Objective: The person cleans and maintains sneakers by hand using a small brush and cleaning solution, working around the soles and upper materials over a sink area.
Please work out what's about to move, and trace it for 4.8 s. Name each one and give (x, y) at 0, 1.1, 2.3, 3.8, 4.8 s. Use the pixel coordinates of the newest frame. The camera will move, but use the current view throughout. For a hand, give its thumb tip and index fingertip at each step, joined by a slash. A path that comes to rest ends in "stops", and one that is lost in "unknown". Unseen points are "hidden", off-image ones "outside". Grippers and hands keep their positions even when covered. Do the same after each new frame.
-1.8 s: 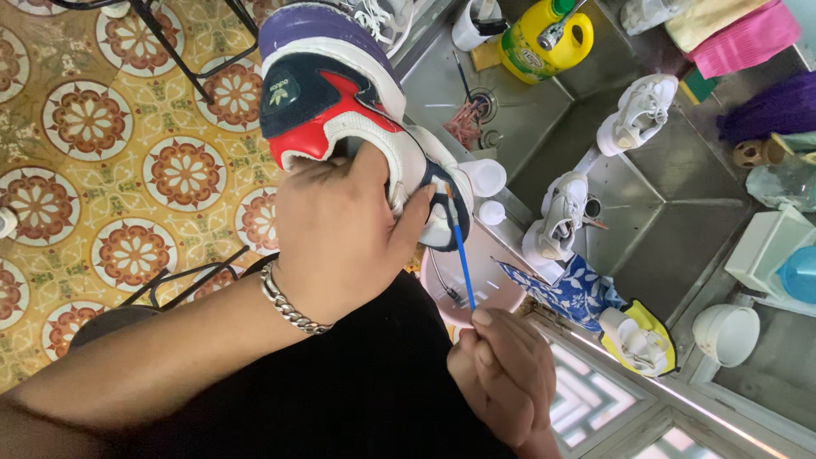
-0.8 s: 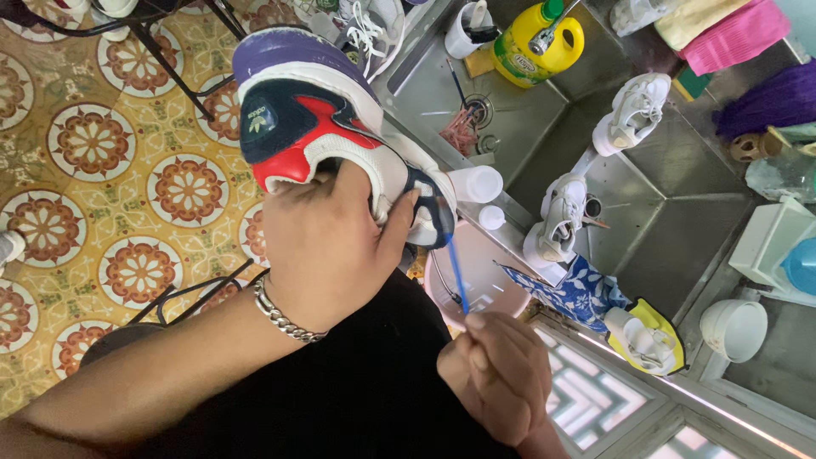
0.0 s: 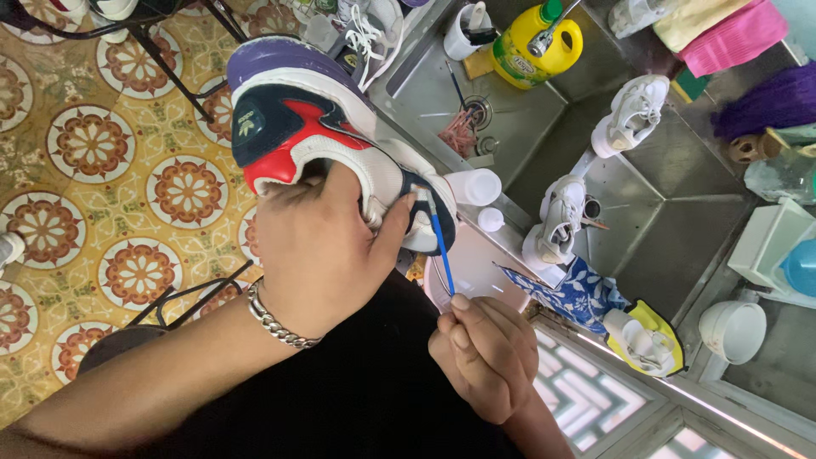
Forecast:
white, navy, red and purple sneaker: (342, 143) (331, 140) (318, 197) (348, 198) (363, 195)
thin blue paintbrush: (446, 265) (477, 249) (525, 201) (550, 203) (501, 284)
left hand: (408, 201)/(366, 183) (408, 198)/(376, 181) (352, 211)/(324, 206) (372, 228)/(355, 206) (402, 239)/(380, 210)
right hand: (447, 307)/(461, 325) (505, 271)/(524, 286) (538, 201)/(545, 200) (591, 211)/(586, 216) (581, 314)/(585, 312)

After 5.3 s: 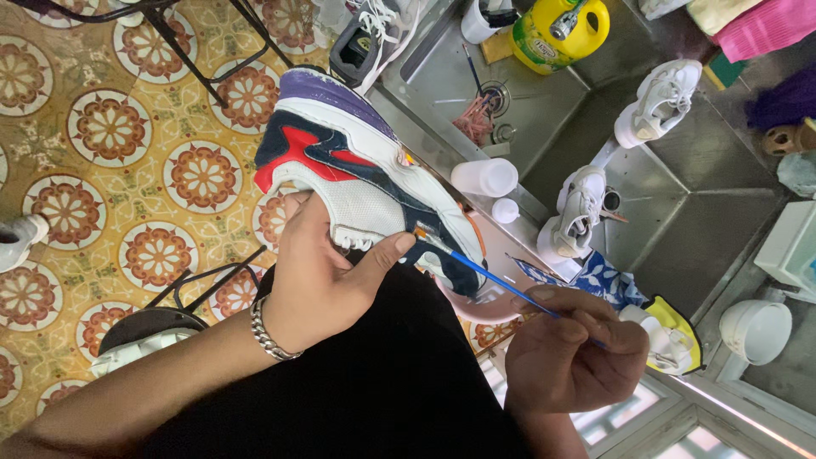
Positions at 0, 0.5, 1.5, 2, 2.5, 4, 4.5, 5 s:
white, navy, red and purple sneaker: (365, 185) (356, 176) (355, 172) (352, 173) (357, 178) (326, 182) (319, 175) (294, 160)
thin blue paintbrush: (510, 288) (521, 275) (514, 319) (517, 309) hidden (633, 363) (455, 299) (434, 301)
left hand: (407, 238)/(387, 209) (397, 243)/(386, 223) (394, 239)/(379, 210) (394, 241)/(380, 215) (398, 239)/(381, 212) (363, 213)/(300, 228) (359, 211)/(318, 209) (347, 207)/(318, 193)
right hand: (574, 322)/(584, 324) (595, 295)/(599, 309) (550, 359)/(591, 363) (587, 336)/(612, 344) (559, 299)/(572, 293) (649, 347)/(649, 341) (470, 304)/(480, 315) (435, 329)/(434, 331)

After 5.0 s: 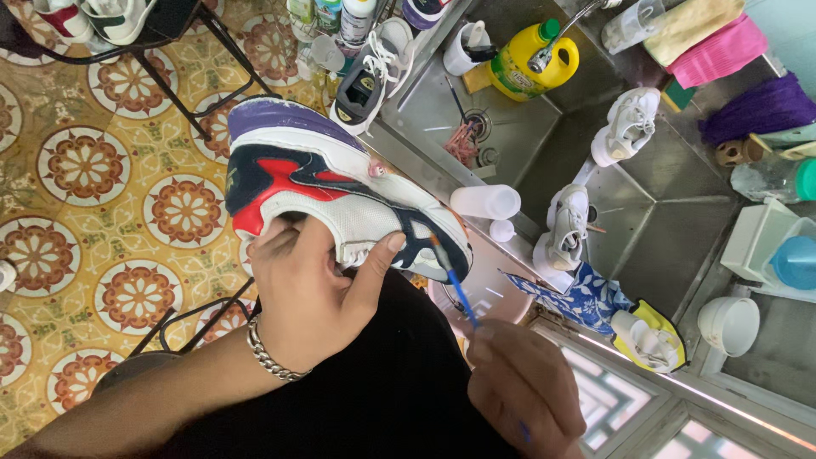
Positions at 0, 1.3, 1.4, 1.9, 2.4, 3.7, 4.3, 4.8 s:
white, navy, red and purple sneaker: (344, 198) (413, 200) (429, 210) (470, 202) (474, 205) (483, 216) (481, 212) (577, 224)
thin blue paintbrush: (472, 319) hidden hidden (476, 272) (511, 272) (590, 258) (608, 254) (556, 310)
left hand: (392, 238)/(367, 226) (346, 198)/(373, 199) (351, 197)/(385, 210) (417, 254)/(433, 224) (449, 240)/(459, 226) (478, 239)/(479, 229) (443, 219)/(463, 219) (518, 240)/(543, 233)
right hand: (473, 345)/(479, 346) (498, 294)/(516, 259) (467, 287)/(490, 251) (438, 271)/(482, 232) (457, 272)/(513, 226) (587, 255)/(603, 220) (621, 251)/(628, 230) (527, 313)/(552, 275)

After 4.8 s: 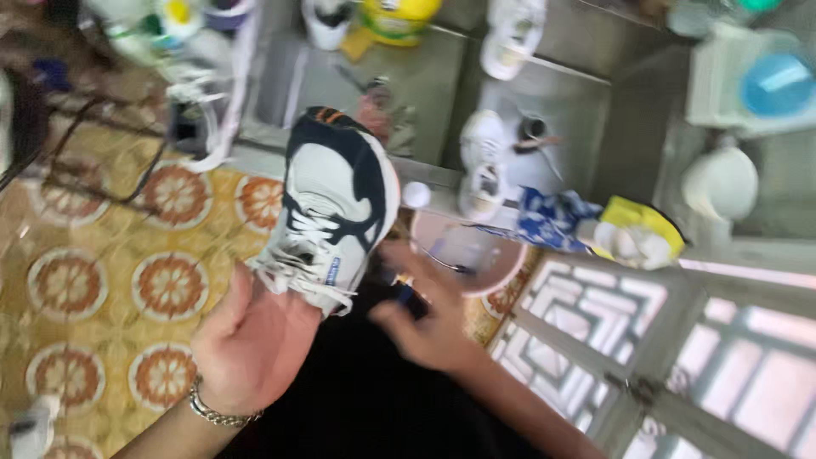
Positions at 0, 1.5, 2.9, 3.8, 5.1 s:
white, navy, red and purple sneaker: (329, 210) (538, 239) (513, 248) stops
thin blue paintbrush: (411, 293) hidden (449, 348) hidden (451, 278)
left hand: (240, 265)/(315, 231) (509, 255)/(518, 228) outside/(313, 453) outside/(270, 429) (333, 391)/(360, 340)
right hand: (374, 310)/(393, 257) (515, 264)/(518, 261) (371, 415)/(381, 362) (350, 413)/(348, 381) (377, 310)/(378, 306)

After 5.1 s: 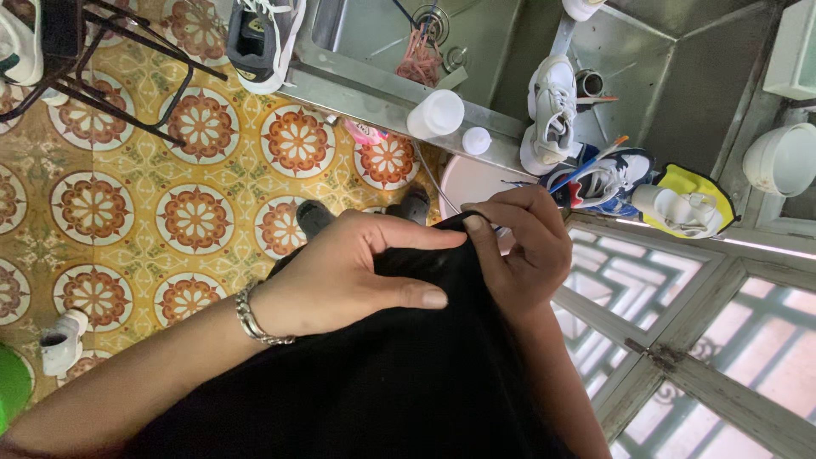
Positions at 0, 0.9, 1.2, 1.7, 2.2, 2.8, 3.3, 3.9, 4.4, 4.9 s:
thin blue paintbrush: (571, 177) (510, 181) (500, 188) (496, 183) (499, 181) (485, 179) (472, 177) (520, 176) (501, 174) (478, 169)
left hand: (432, 292)/(460, 241) (403, 272)/(435, 209) (400, 273)/(431, 210) (397, 274)/(427, 212) (396, 283)/(428, 220) (396, 291)/(430, 223) (390, 295)/(426, 223) (386, 290)/(421, 214) (406, 252)/(419, 232) (401, 230)/(409, 261)
right hand: (471, 214)/(477, 207) (434, 253)/(445, 244) (427, 244)/(439, 237) (423, 265)/(434, 254) (428, 251)/(445, 249) (419, 275)/(440, 278) (419, 277)/(438, 276) (465, 233)/(460, 216) (483, 202)/(478, 227) (447, 204)/(438, 219)

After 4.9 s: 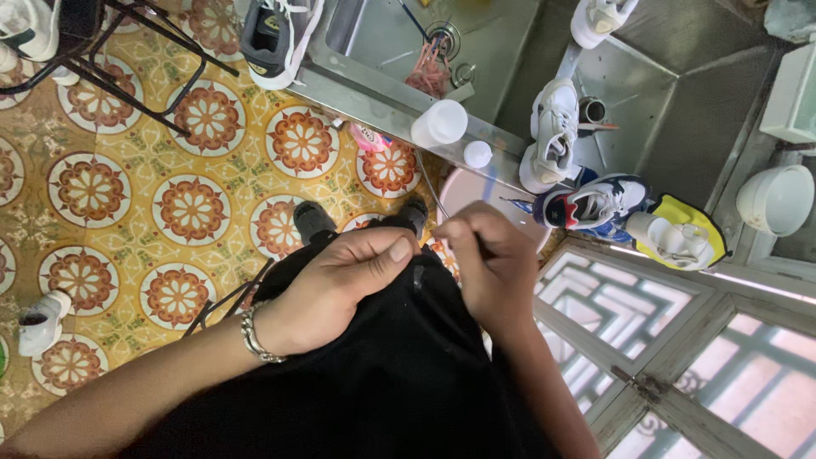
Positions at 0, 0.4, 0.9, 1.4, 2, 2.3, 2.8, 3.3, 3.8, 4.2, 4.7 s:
thin blue paintbrush: (486, 194) (511, 218) (490, 221) (484, 220) (474, 225) (470, 228) (459, 231) (465, 225) (493, 220) (496, 217) (530, 230)
left hand: (410, 247)/(414, 278) (428, 244)/(459, 258) (416, 249)/(448, 261) (409, 250)/(435, 267) (402, 257)/(426, 282) (400, 264)/(411, 296) (399, 263)/(401, 296) (391, 258)/(406, 281) (391, 250)/(412, 265) (393, 248)/(417, 259) (381, 250)/(406, 247)
right hand: (454, 224)/(444, 238) (446, 290)/(455, 277) (439, 281)/(448, 269) (432, 278)/(434, 261) (424, 287)/(429, 273) (424, 285)/(429, 275) (422, 285)/(424, 272) (414, 282)/(415, 268) (427, 271)/(435, 258) (413, 269)/(415, 261) (431, 263)/(436, 263)

